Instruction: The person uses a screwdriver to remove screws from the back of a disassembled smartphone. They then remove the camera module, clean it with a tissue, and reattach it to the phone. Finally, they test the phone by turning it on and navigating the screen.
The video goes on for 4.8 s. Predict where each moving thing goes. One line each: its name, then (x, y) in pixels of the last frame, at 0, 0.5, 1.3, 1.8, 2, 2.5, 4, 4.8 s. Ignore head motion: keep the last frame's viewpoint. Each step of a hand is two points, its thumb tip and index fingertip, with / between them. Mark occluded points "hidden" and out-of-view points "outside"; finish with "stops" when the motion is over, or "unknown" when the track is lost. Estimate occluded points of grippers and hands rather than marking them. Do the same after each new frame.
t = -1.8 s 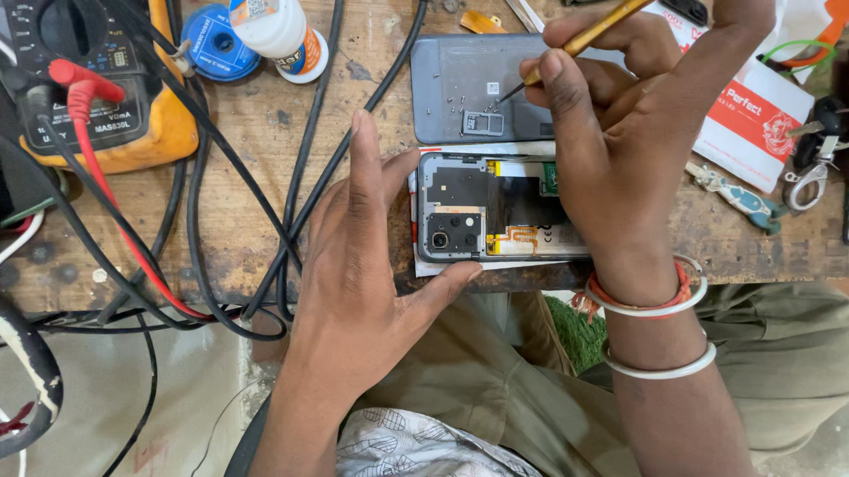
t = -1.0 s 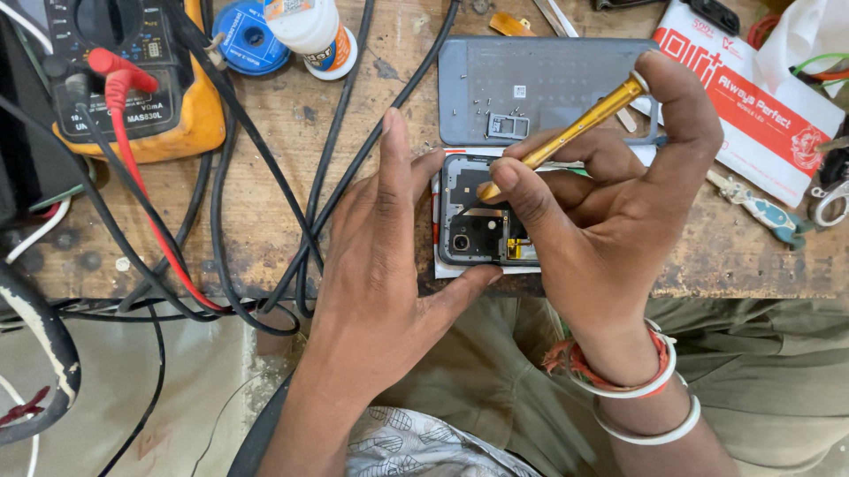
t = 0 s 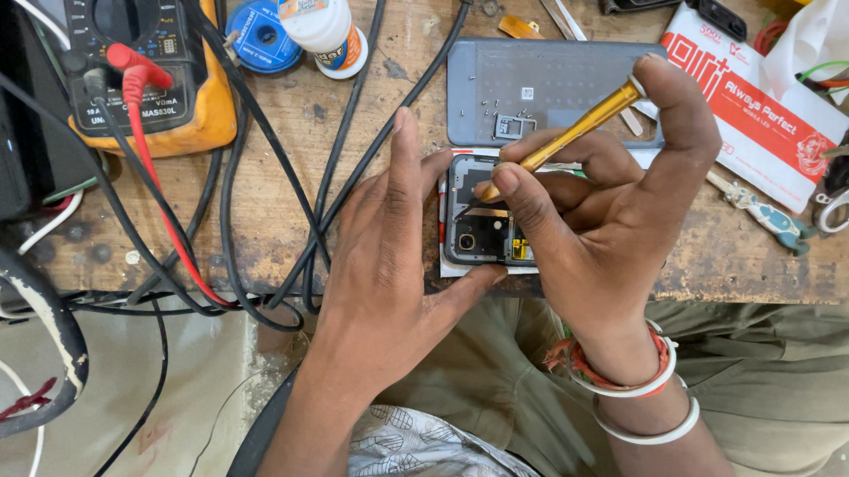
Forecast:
gold precision screwdriver: (557, 146) (560, 148) (499, 173) (478, 184) (477, 195) (476, 194) (656, 83) (634, 215)
opened smartphone with exposed battery: (511, 219) (502, 219) (545, 219) (523, 226) (523, 226) (520, 225) (558, 219) (554, 214)
left hand: (498, 280)/(392, 111) (497, 278)/(393, 113) (492, 279)/(387, 118) (489, 278)/(386, 116) (486, 276)/(384, 120) (481, 274)/(388, 122) (498, 279)/(394, 118) (496, 278)/(396, 118)
right hand: (514, 173)/(652, 77) (503, 176)/(651, 88) (473, 212)/(549, 106) (455, 222)/(506, 103) (466, 224)/(506, 113) (447, 226)/(506, 103) (607, 102)/(778, 25) (598, 235)/(745, 164)

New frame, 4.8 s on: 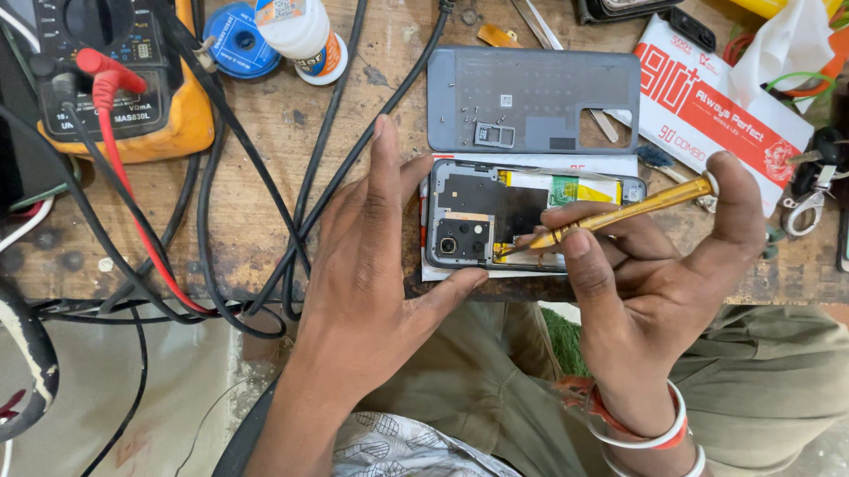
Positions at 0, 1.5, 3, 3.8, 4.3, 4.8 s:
gold precision screwdriver: (613, 216) (553, 232) (544, 245) (613, 74) (609, 69) (813, 161)
left hand: (478, 279)/(372, 117) (478, 277)/(379, 110) (479, 280)/(392, 122) (476, 284)/(389, 123) (480, 282)/(391, 121) (481, 282)/(395, 127)
right hand: (578, 235)/(718, 165) (516, 268)/(586, 182) (511, 271)/(565, 199) (561, 117)/(729, 19) (565, 112)/outside (740, 168)/outside

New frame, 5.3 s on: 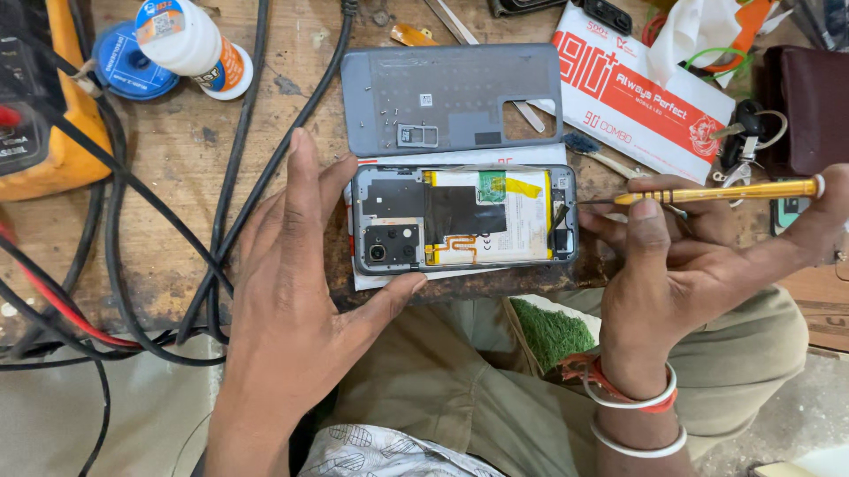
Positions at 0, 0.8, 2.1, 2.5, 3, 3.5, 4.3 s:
gold precision screwdriver: (710, 195) (695, 192) (662, 169) (656, 167) (559, 70) (508, 71) (698, 142)
opened smartphone with exposed battery: (466, 217) (468, 218) (463, 219) (462, 224) (457, 223) (445, 216) (456, 224)
left hand: (418, 280)/(288, 134) (420, 281)/(287, 133) (415, 281)/(281, 134) (417, 286)/(280, 137) (409, 282)/(272, 132) (407, 282)/(269, 130) (411, 284)/(276, 136)
right hand: (642, 208)/(816, 195) (629, 222)/(820, 190) (599, 194)/(752, 120) (602, 213)/(759, 146) (524, 107)/(696, 19) (470, 101)/(598, 12) (640, 143)/(836, 103)

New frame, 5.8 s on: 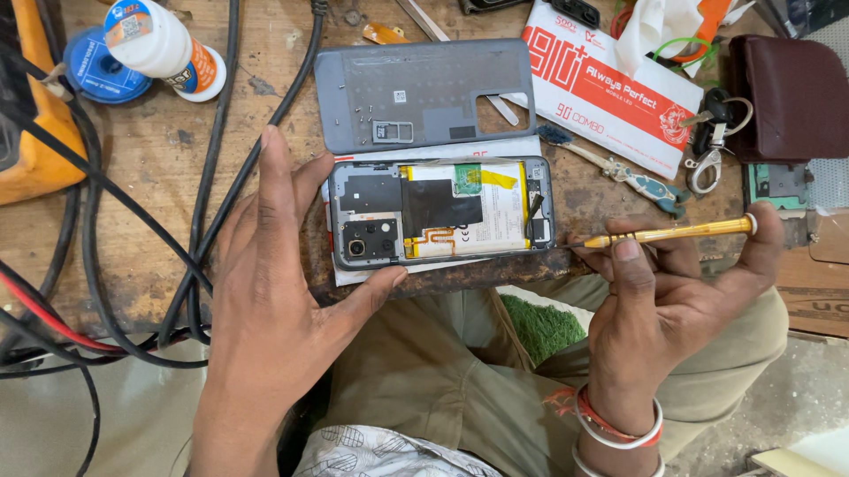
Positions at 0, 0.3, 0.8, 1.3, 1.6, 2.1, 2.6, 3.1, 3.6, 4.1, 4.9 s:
gold precision screwdriver: (663, 233) (664, 235) (663, 236) (665, 233) (673, 244) (621, 240) (640, 224) (635, 218) (644, 217) (682, 144) (450, 47)
opened smartphone with exposed battery: (442, 211) (443, 213) (442, 212) (442, 211) (441, 211) (440, 212) (435, 214) (438, 213) (441, 211) (439, 211) (418, 212)
left hand: (402, 273)/(256, 125) (401, 275)/(255, 127) (401, 274)/(256, 129) (401, 274)/(253, 128) (399, 274)/(254, 125) (398, 273)/(256, 128) (399, 273)/(273, 129) (398, 277)/(276, 128) (399, 274)/(279, 130) (397, 275)/(276, 128) (396, 277)/(259, 129)
right hand: (626, 239)/(756, 220) (629, 238)/(754, 218) (628, 236)/(759, 218) (626, 241)/(767, 222) (622, 260)/(769, 261) (579, 257)/(697, 235) (598, 248)/(722, 221) (587, 242)/(714, 195) (596, 239)/(719, 182) (613, 165)/(817, 128) (419, 74)/outside

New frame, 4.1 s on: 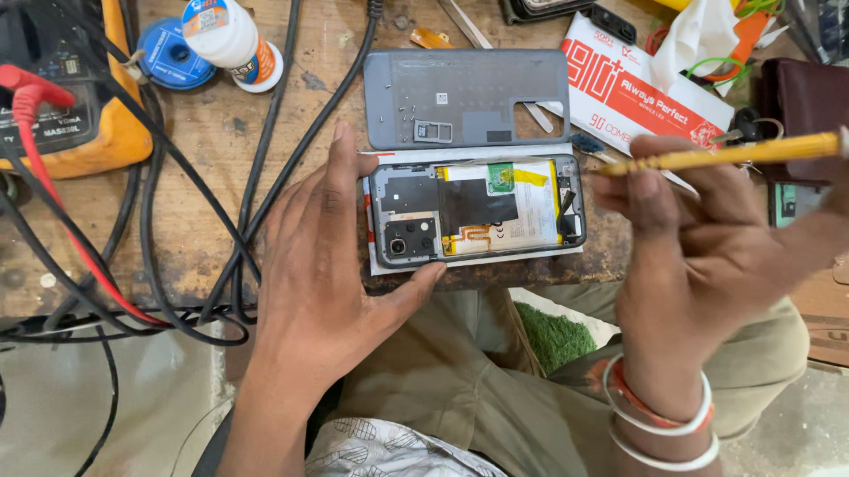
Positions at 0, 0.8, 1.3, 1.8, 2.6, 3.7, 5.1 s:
gold precision screwdriver: (716, 156) (495, 57) (504, 54) (710, 163) (679, 234) stops
opened smartphone with exposed battery: (478, 211) (458, 211) (460, 209) (469, 211) stops
left hand: (429, 271)/(335, 125) (428, 273)/(319, 126) (429, 272)/(320, 124) (430, 273)/(326, 129) (428, 274)/(326, 136) (436, 271)/(332, 129) (541, 311)/(556, 252)
right hand: (649, 174)/outside (464, 81)/outside (474, 83)/outside (673, 165)/(825, 140) (649, 235)/(779, 224) (644, 244)/(774, 226) (643, 243)/(780, 227)

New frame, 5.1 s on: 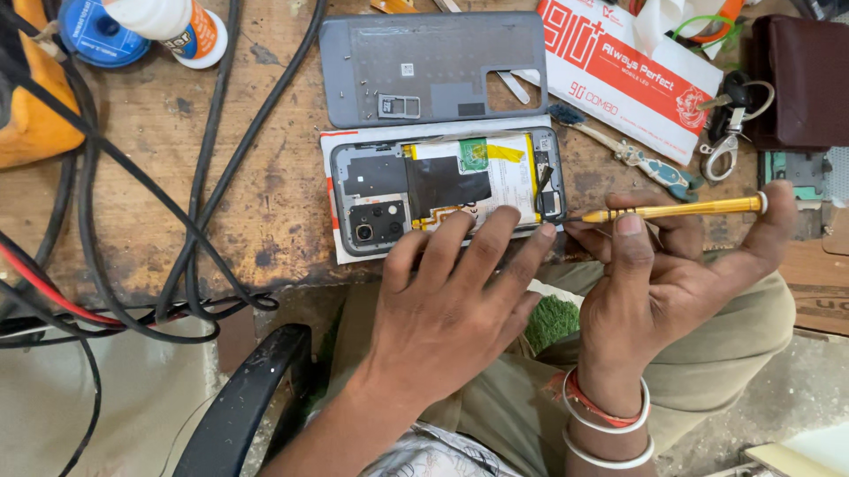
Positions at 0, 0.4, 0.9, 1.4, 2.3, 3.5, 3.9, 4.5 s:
gold precision screwdriver: (667, 211) (678, 220) (669, 220) (672, 218) (651, 216) (640, 221) (642, 196) (656, 191)
right hand: (634, 220)/(778, 200) (643, 225)/(782, 218) (631, 228)/(777, 223) (624, 236)/(775, 229) (592, 220)/(726, 185) (601, 232)/(704, 182) (592, 230)/(716, 172) (608, 229)/(767, 161)

